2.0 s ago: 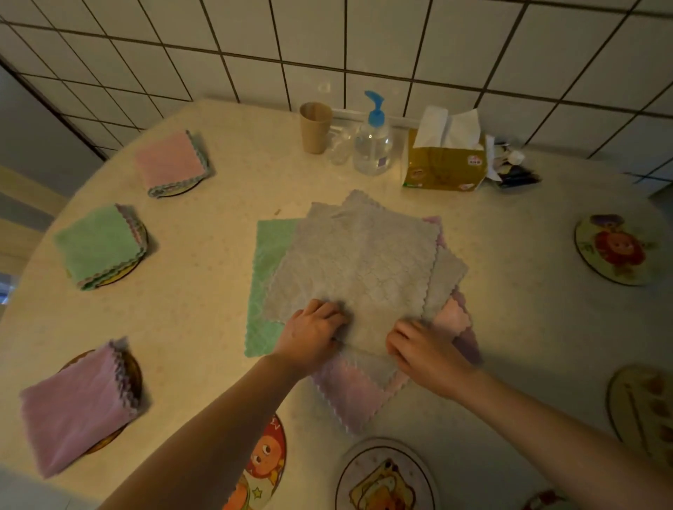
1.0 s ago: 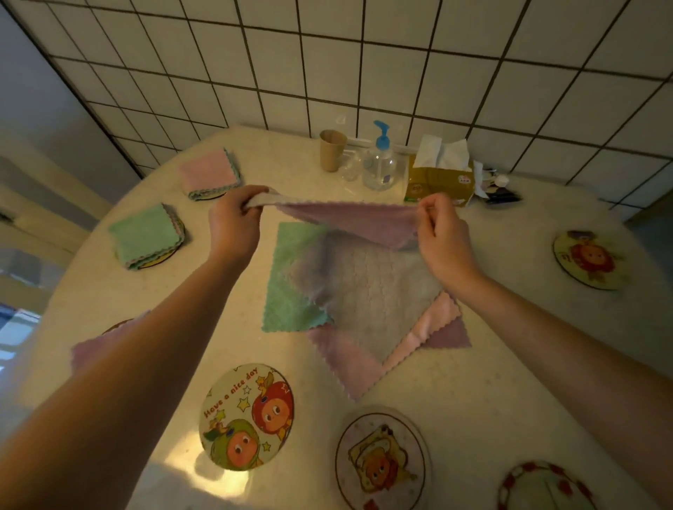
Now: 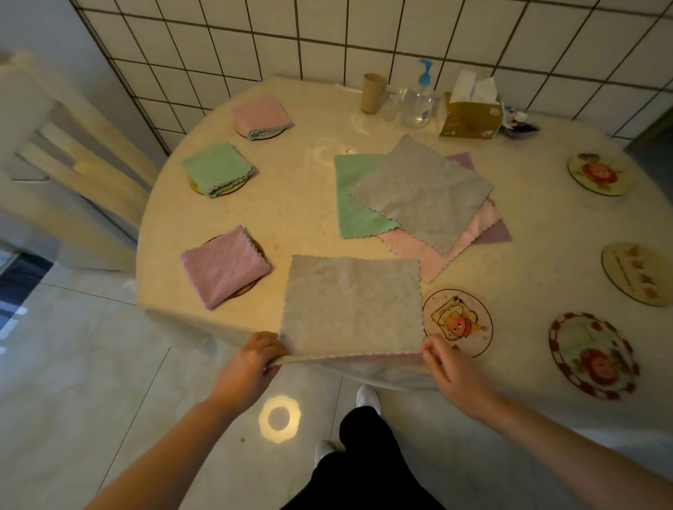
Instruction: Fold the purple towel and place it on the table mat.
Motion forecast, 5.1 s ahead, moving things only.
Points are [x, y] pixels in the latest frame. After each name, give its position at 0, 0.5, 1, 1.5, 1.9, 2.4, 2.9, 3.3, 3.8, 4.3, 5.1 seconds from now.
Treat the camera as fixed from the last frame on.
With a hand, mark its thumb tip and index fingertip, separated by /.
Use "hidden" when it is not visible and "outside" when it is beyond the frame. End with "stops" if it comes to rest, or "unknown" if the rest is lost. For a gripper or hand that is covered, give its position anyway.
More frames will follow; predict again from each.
purple and grey towel: [352, 308] [357, 291] [356, 282] [361, 278] [354, 284] [352, 284] [365, 284] [366, 299] [340, 285] [329, 287] [328, 289]
left hand: [282, 365]/[291, 356] [293, 281]/[287, 292] [296, 265]/[296, 275] [311, 276]/[310, 263] [327, 343]/[329, 315] [308, 342]/[306, 319] [391, 326]/[382, 312] [395, 348]/[382, 317] [353, 306]/[359, 310] [316, 312]/[322, 308] [301, 309]/[298, 318]
right hand: [422, 354]/[422, 362] [417, 276]/[419, 277] [408, 259]/[411, 261] [412, 260]/[413, 253] [429, 349]/[390, 326] [430, 349]/[396, 320] [416, 317]/[396, 318] [406, 280]/[378, 285] [388, 277]/[369, 277] [342, 264]/[350, 265] [317, 273]/[331, 262]

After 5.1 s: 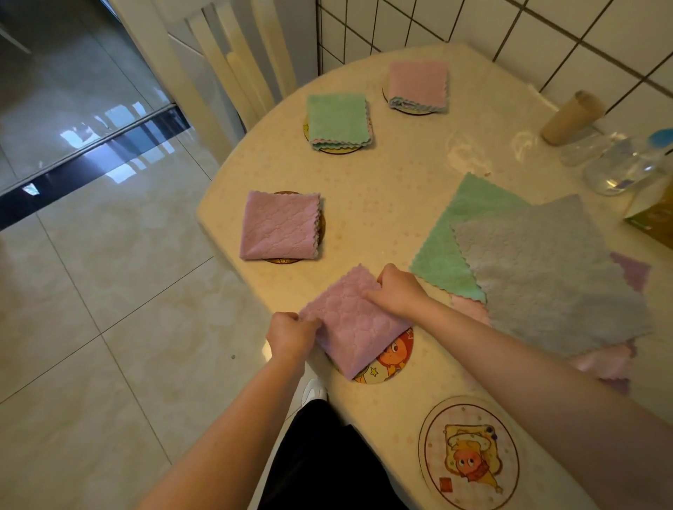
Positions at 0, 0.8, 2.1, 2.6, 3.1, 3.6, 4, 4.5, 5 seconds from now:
purple and grey towel: [355, 321] [390, 345] [369, 337] stops
purple and grey towel: [547, 276] [547, 276] [547, 276] [552, 263] [572, 231] [581, 334] [554, 471] [538, 470] [525, 434]
left hand: [318, 319]/[309, 325] [350, 330]/[344, 320] [469, 324]/[495, 307] [492, 303]/[504, 284] [506, 225]/[517, 220] [491, 340]/[509, 330] outside [481, 458]/[492, 443] [485, 377]/[481, 381]
right hand: [359, 292]/[382, 288] [407, 314]/[410, 300] [509, 354]/[517, 349] [569, 320]/[580, 327] [642, 278]/outside outside outside outside [652, 473]/[651, 476]

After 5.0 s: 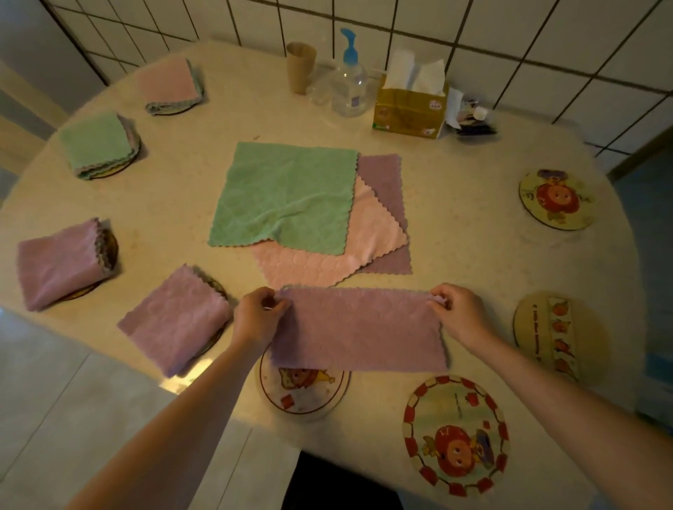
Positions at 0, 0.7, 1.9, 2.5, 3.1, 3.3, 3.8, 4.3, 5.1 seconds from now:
purple and grey towel: [359, 328] [360, 329] [355, 318] [355, 322] [379, 380] [379, 379] [359, 361] [349, 356] [344, 354]
left hand: [286, 298]/[283, 303] [299, 303]/[291, 298] [311, 377]/[316, 341] [375, 387]/[376, 344] [415, 462]/[411, 424] [410, 449]/[412, 416] [343, 390]/[357, 396] [326, 374]/[317, 355] [311, 370]/[319, 373]
right hand: [429, 302]/[430, 305] [418, 304]/[420, 301] [433, 382]/[394, 349] [436, 382]/[405, 369] [447, 384]/[402, 381] [451, 382]/[410, 382] [399, 347]/[399, 346] [375, 329]/[368, 324] [343, 307]/[346, 293]

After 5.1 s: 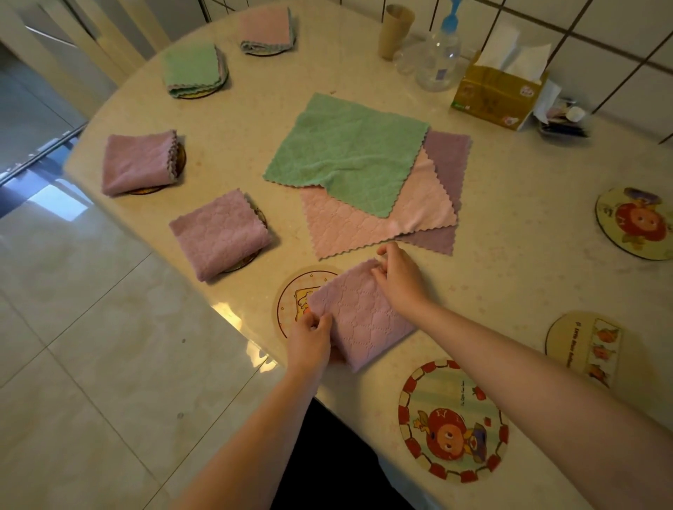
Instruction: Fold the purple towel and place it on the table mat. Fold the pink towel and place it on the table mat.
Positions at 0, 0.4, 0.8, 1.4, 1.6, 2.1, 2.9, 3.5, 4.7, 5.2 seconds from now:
purple and grey towel: [361, 313] [365, 314] [374, 314] [312, 313] stops
pink and green towel: [349, 152] [349, 152] [349, 152] [349, 152] [349, 152] [349, 152] [350, 137] [385, 166] [466, 364] [458, 340]
left hand: [327, 312]/[333, 318] [325, 296]/[316, 293] [335, 301]/[332, 294] [267, 289]/[264, 288] [268, 286]/[263, 286] [289, 211]/[305, 204] [293, 171]/[293, 163] [314, 160]/[328, 142] [396, 411]/[399, 399] [390, 292]/[388, 299]
right hand: [373, 264]/[379, 253] [399, 315]/[418, 316] [406, 316]/[415, 320] [358, 318]/[365, 315] [357, 322]/[362, 321] [379, 237]/[374, 228] [389, 147]/[389, 143] [483, 186]/[469, 174] [577, 461]/[574, 458] [561, 327]/[555, 323]

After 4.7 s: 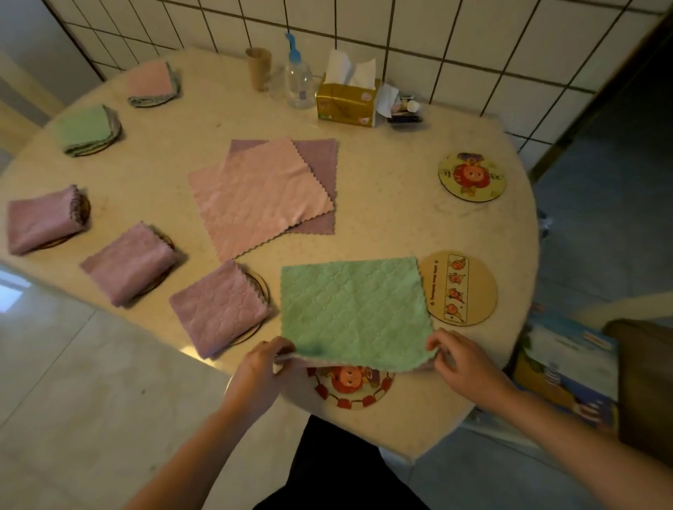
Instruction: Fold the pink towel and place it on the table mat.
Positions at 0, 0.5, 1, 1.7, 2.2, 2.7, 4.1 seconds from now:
pink and green towel: [355, 313] [356, 299] [354, 297] [350, 289] [350, 289] [349, 287] [363, 323]
left hand: [294, 361]/[295, 351] [284, 273]/[284, 278] [282, 266]/[280, 274] [375, 344]/[369, 310] [320, 342]/[311, 319] [333, 341]/[312, 313] [379, 350]/[387, 347]
right hand: [435, 356]/[429, 354] [418, 265]/[416, 264] [408, 253]/[412, 259] [417, 326]/[390, 309] [416, 335]/[389, 309] [430, 316]/[407, 306] [419, 319]/[400, 320]

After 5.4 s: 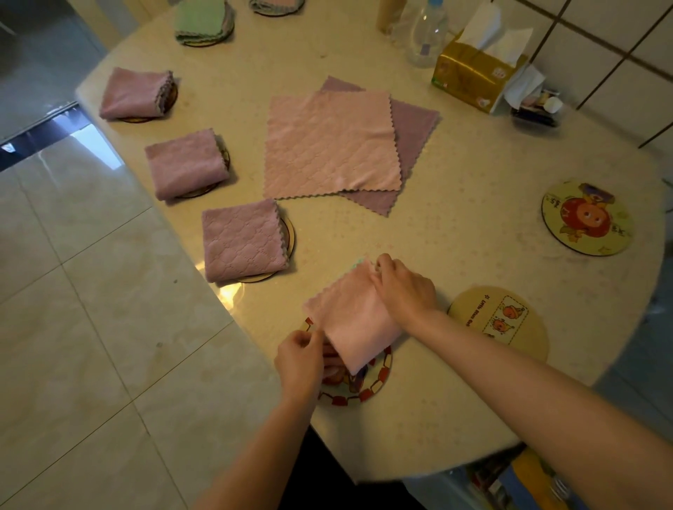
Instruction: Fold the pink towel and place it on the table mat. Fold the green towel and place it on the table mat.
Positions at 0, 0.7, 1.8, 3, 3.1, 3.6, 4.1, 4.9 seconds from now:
pink and green towel: [354, 315] [361, 304] [347, 356] [354, 354] stops
pink and green towel: [331, 144] [331, 144] [331, 144] [329, 134] [331, 134] [324, 123] [347, 53] [411, 280]
left hand: [317, 328]/[324, 337] [322, 278]/[311, 277] [304, 319]/[302, 314] [305, 201]/[314, 181] [307, 203]/[316, 179] [284, 158]/[295, 155] [284, 12]/[296, 11] [326, 306]/[341, 303]
right hand: [373, 271]/[384, 266] [393, 292]/[399, 298] [381, 377]/[385, 381] [349, 190]/[353, 185] [347, 191]/[353, 183] [342, 164]/[354, 154] [435, 6]/[422, 8] [475, 374]/[460, 354]

